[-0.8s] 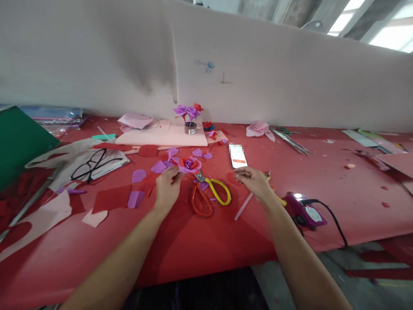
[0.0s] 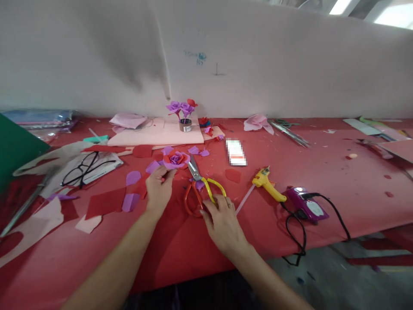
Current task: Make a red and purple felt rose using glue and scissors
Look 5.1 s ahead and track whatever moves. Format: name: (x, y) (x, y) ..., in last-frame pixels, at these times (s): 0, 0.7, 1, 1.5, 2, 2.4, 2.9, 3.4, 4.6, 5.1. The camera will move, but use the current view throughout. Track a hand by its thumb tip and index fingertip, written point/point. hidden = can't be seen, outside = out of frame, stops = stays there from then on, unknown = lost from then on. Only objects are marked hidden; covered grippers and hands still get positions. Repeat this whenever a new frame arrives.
red and purple felt rose: (176, 159) (171, 158) (172, 156) (165, 154) (79, 150) (121, 146) (115, 144) (166, 154) (174, 163) (168, 156)
scissors with red and yellow handles: (200, 185) (185, 190) stops
left hand: (175, 170)/(178, 170) (172, 168)/(175, 166) (171, 167)/(175, 167) (165, 165)/(168, 164) (102, 158)/(102, 159) (133, 159)/(134, 156) (134, 157)/(132, 155) (165, 164)/(168, 161) (182, 176)/(184, 179) (175, 170)/(171, 174)
right hand: (205, 210)/(203, 204) (222, 192)/(218, 194) (209, 178)/(203, 180) (209, 162)/(204, 163) (227, 148)/(226, 160) (215, 154)/(218, 157) (207, 167)/(200, 168) (203, 165)/(199, 166) (201, 161)/(201, 164) (267, 153)/(264, 150)

